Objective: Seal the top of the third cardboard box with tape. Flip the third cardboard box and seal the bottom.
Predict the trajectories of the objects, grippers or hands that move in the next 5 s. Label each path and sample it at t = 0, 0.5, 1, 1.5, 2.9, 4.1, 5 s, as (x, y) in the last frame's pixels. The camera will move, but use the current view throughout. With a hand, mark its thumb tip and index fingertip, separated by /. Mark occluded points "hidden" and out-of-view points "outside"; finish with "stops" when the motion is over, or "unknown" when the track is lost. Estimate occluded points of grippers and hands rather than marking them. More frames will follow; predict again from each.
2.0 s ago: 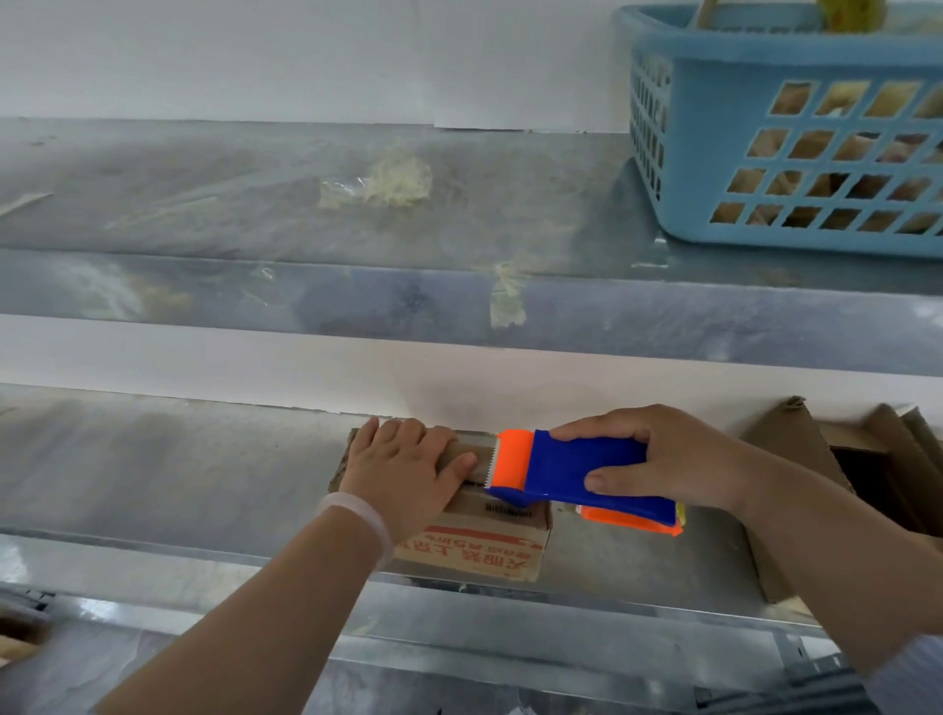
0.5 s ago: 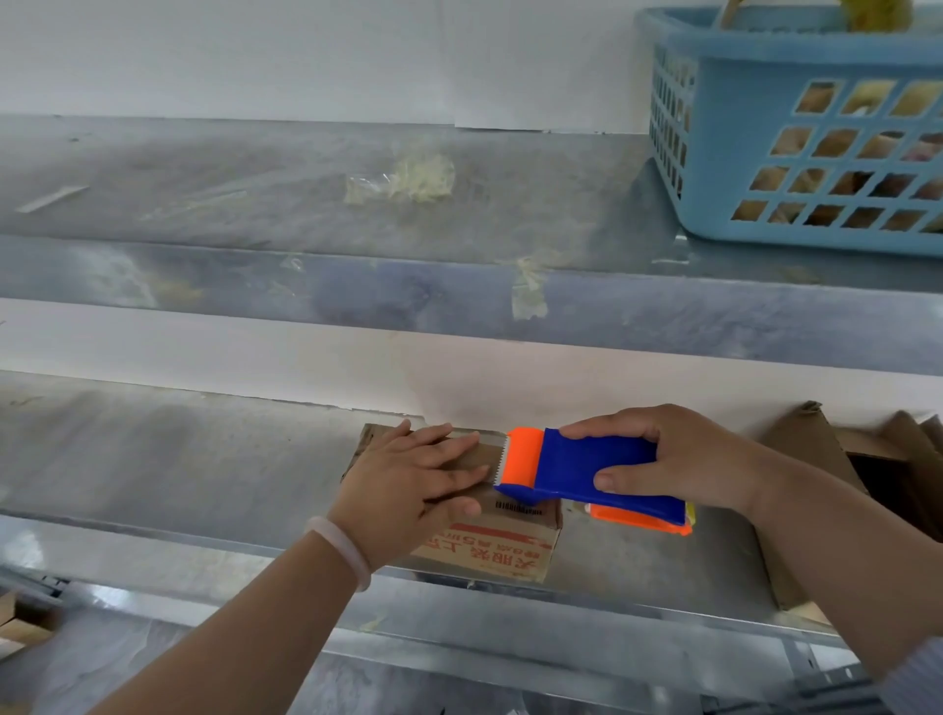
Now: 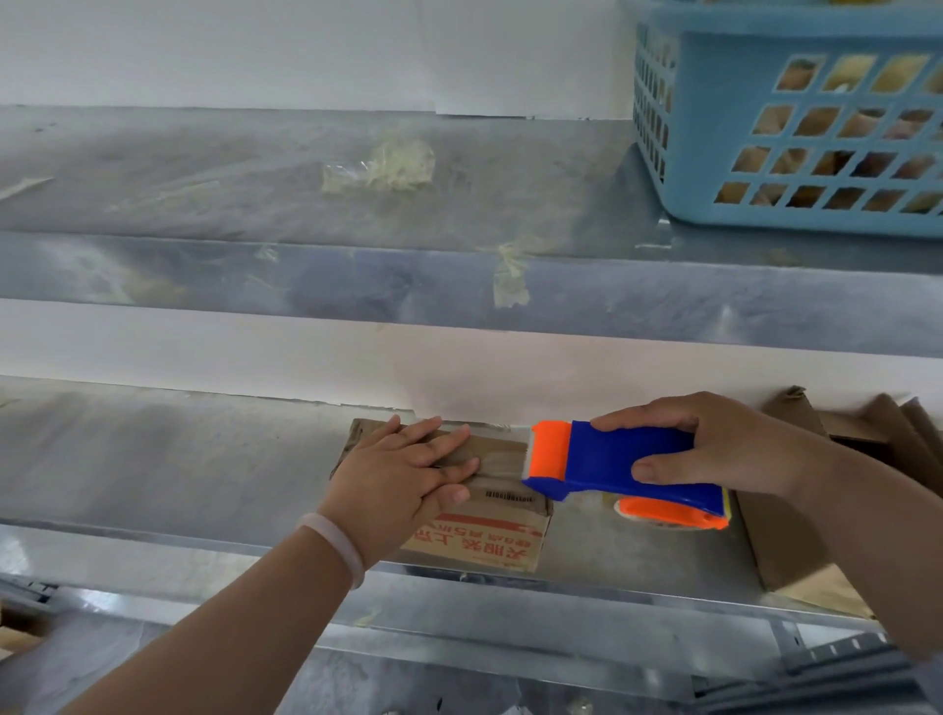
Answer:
small brown cardboard box with red print: (442, 489) (437, 487) (421, 482) (420, 479) (423, 480) (415, 477) (428, 476)
blue and orange tape dispenser: (625, 469) (652, 492) (636, 494) (715, 495) (601, 496) stops
left hand: (466, 483)/(479, 458) (458, 481)/(470, 456) (526, 448)/(516, 408) (525, 446)/(516, 427) (516, 436)/(514, 407) (361, 461)/(394, 457) (362, 416)/(374, 389)
right hand: (627, 467)/(601, 415) (643, 488)/(619, 449) (630, 491)/(613, 467) (699, 484)/(672, 453) (550, 476)/(542, 469) (469, 477)/(468, 469) (510, 457)/(537, 416)

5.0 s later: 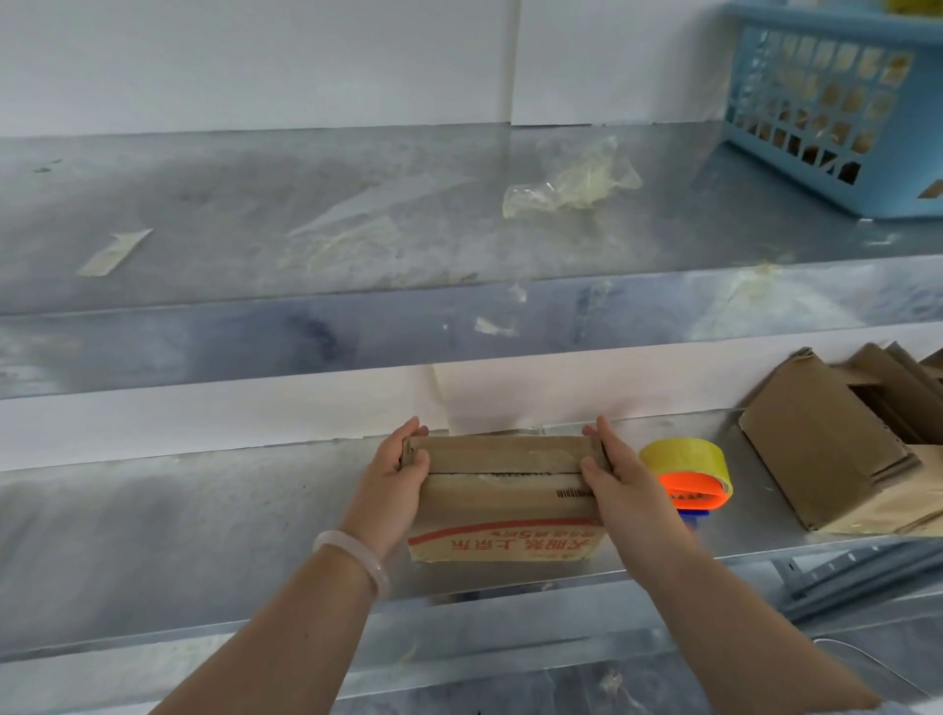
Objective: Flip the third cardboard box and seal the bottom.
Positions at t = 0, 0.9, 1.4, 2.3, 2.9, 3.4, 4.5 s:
small brown cardboard box with red print: (504, 494) (486, 497) (526, 490) (550, 488) stops
blue and orange tape dispenser: (675, 478) (675, 478) (675, 478) (717, 486) (775, 483) (767, 530) (752, 513)
left hand: (424, 446)/(428, 416) (505, 602)/(464, 490) (570, 563)/(527, 482) (719, 495)/(711, 497) (693, 520)/(679, 487) (629, 477)/(661, 484) (689, 508)/(675, 465)
right hand: (584, 458)/(595, 413) (508, 500)/(527, 452) (706, 489)/(698, 438) (760, 502)/(734, 487) (820, 456)/(753, 412) (793, 541)/(747, 457) (783, 518)/(740, 435)

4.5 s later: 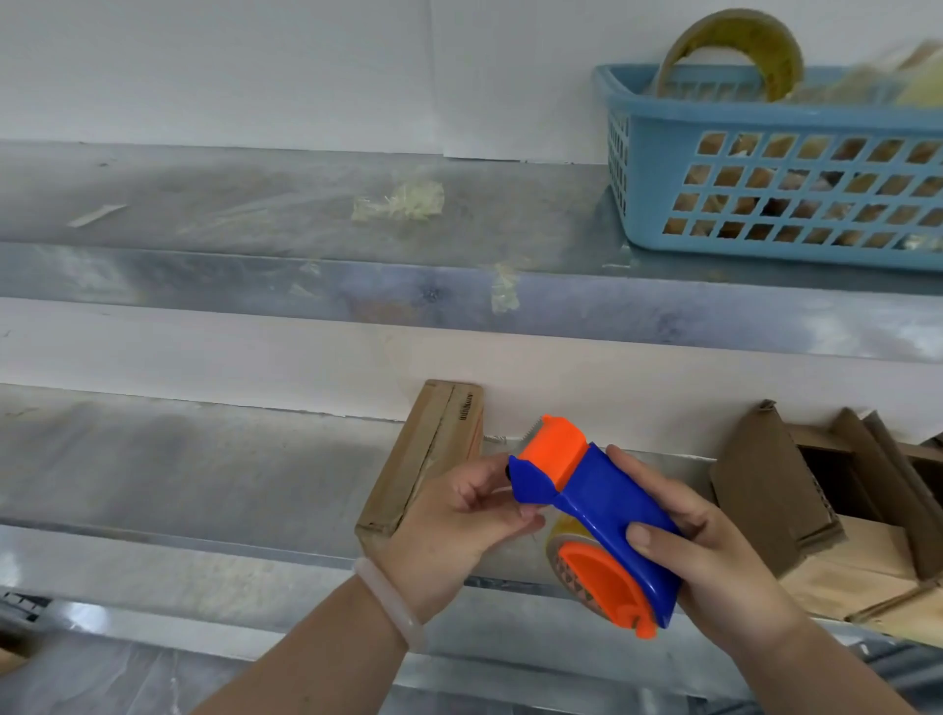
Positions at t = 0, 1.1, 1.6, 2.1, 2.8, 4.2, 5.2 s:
blue and orange tape dispenser: (594, 523) (594, 532) (593, 530) (582, 525) (586, 523) (591, 526) (574, 546)
left hand: (539, 508)/(546, 470) (516, 506)/(541, 493) (547, 502)/(535, 465) (546, 460)/(544, 488) (544, 462)/(548, 469) (534, 480)/(536, 472) (516, 458)/(527, 456)
right hand: (616, 532)/(607, 452) (620, 555)/(601, 462) (629, 501)/(598, 455) (617, 514)/(599, 459) (619, 512)/(606, 461) (610, 539)/(615, 464) (593, 592)/(599, 506)

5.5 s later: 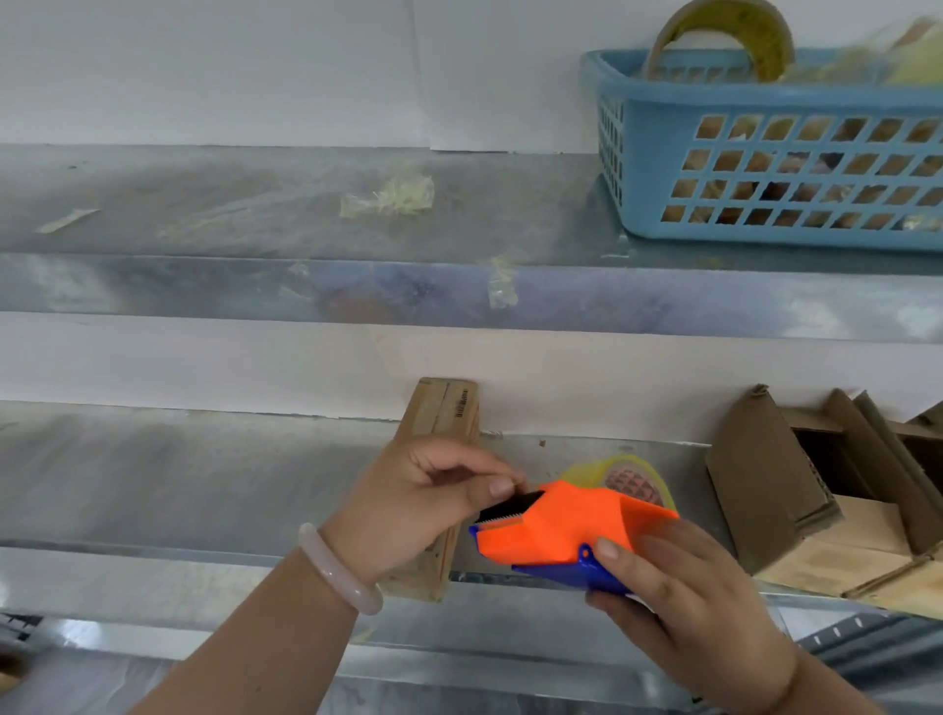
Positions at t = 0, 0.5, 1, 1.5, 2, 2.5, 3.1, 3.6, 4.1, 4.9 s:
blue and orange tape dispenser: (578, 528) (580, 535) (554, 541) (547, 537) (559, 557) (550, 561) (524, 556) (559, 554) (561, 579) (632, 469)
left hand: (510, 478)/(528, 471) (520, 481)/(532, 487) (482, 448)/(505, 451) (420, 435)/(439, 450) (295, 473)/(308, 478) (330, 517)/(341, 524) (356, 515)/(364, 507) (433, 526)/(443, 491) (434, 528)/(446, 497) (449, 525)/(451, 488)
right hand: (592, 577)/(595, 522) (590, 589)/(594, 548) (572, 582)/(563, 484) (571, 566)/(545, 470) (586, 573)/(546, 496) (570, 579)/(533, 519) (536, 568)/(507, 527) (570, 588)/(539, 529) (540, 604)/(511, 533) (662, 532)/(621, 473)

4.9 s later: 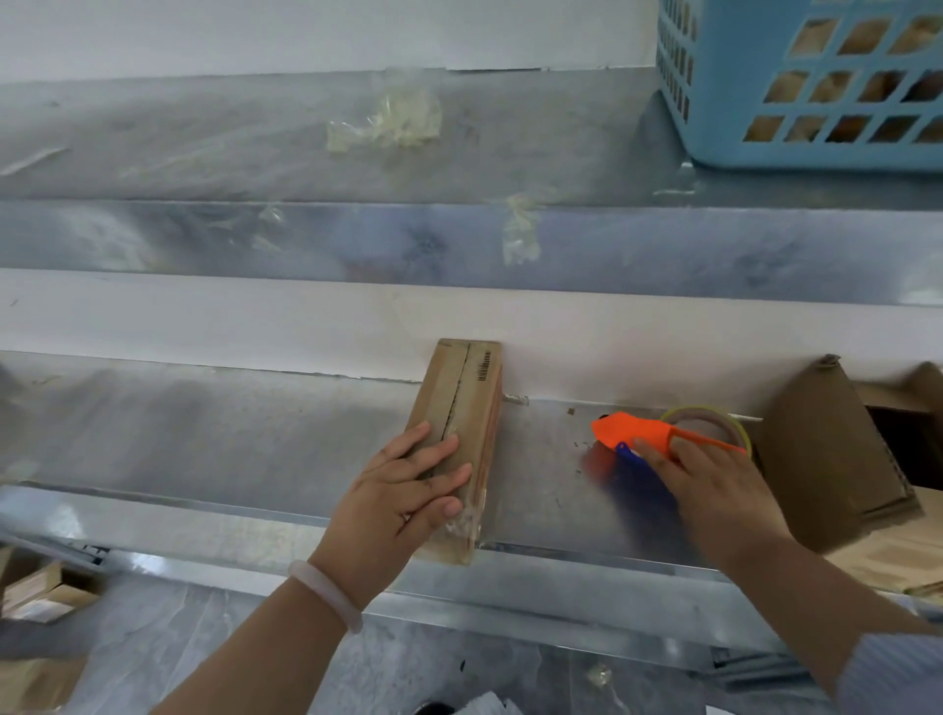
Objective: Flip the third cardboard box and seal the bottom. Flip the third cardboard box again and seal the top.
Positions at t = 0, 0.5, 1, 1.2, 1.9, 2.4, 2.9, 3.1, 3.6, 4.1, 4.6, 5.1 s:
small brown cardboard box with red print: (449, 442) (448, 442) (444, 437) (447, 438) (438, 446) (434, 448) (437, 447) (424, 443) (442, 441) (442, 443) (424, 475) (390, 462)
blue and orange tape dispenser: (667, 442) (639, 479) stops
left hand: (463, 499)/(467, 459) (459, 493)/(469, 461) (429, 480)/(455, 452) (424, 496)/(449, 463) (407, 514)/(437, 479) (400, 525)/(410, 483) (394, 507)/(416, 476) (383, 485)/(372, 423) (412, 470)/(396, 423) (382, 463)/(397, 427) (371, 462)/(379, 438) (308, 420)/(310, 403)
right hand: (697, 511)/(655, 447) (624, 594)/(618, 525) (479, 475)/(471, 438) (480, 476)/(476, 439) (439, 515)/(441, 477) (427, 523)/(437, 481) (448, 522)/(453, 481) (454, 521)/(465, 467) (431, 473)/(449, 451) (440, 464)/(459, 453) (481, 490)/(455, 493) (484, 457)/(503, 443)

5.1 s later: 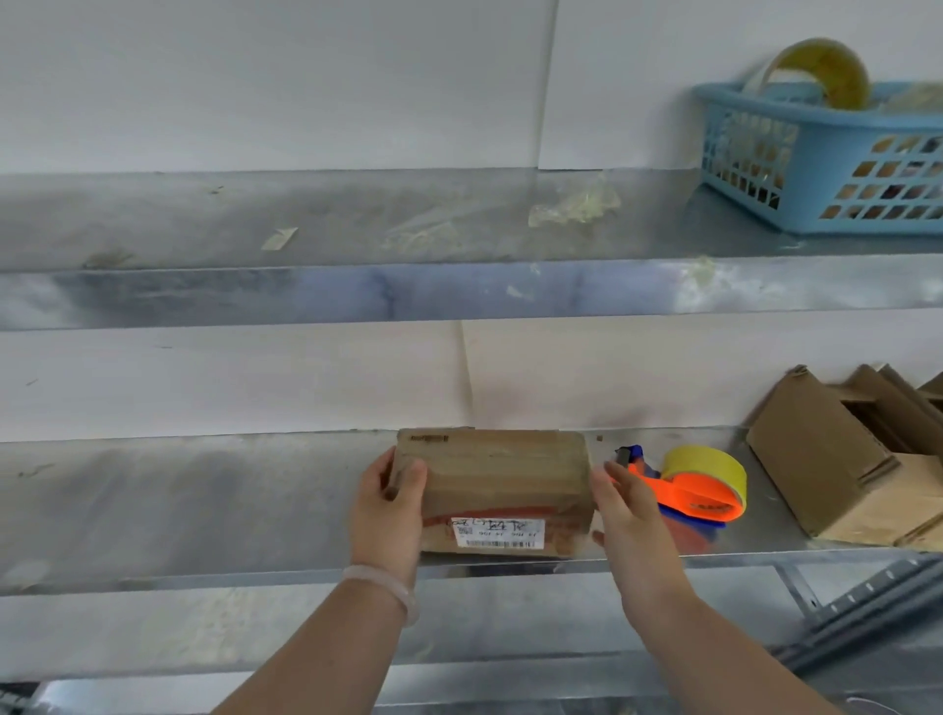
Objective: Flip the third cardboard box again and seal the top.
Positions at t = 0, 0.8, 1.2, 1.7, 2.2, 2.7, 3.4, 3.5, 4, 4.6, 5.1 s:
small brown cardboard box with red print: (494, 489) (528, 481) (559, 468) (568, 462) stops
blue and orange tape dispenser: (682, 486) (682, 486) (672, 480) (666, 492) (665, 502) (725, 478) (723, 514) (718, 520) (705, 536) (705, 525) (673, 525)
left hand: (416, 459)/(409, 445) (523, 535)/(507, 484) (576, 526)/(552, 482) (716, 500)/(720, 494) (690, 491)/(700, 497) (698, 464)/(737, 471) (661, 459)/(680, 472) (647, 474)/(665, 484) (570, 494)/(585, 503) (507, 506)/(504, 516) (515, 517)/(523, 507)
right hand: (589, 468)/(595, 458) (538, 509)/(562, 469) (661, 485)/(666, 441) (698, 507)/(708, 463) (743, 501)/(740, 472) (782, 447)/(725, 458) (779, 506)/(747, 442) (771, 516)/(734, 450) (755, 538)/(707, 477) (739, 524)/(696, 473) (693, 521)/(663, 477)

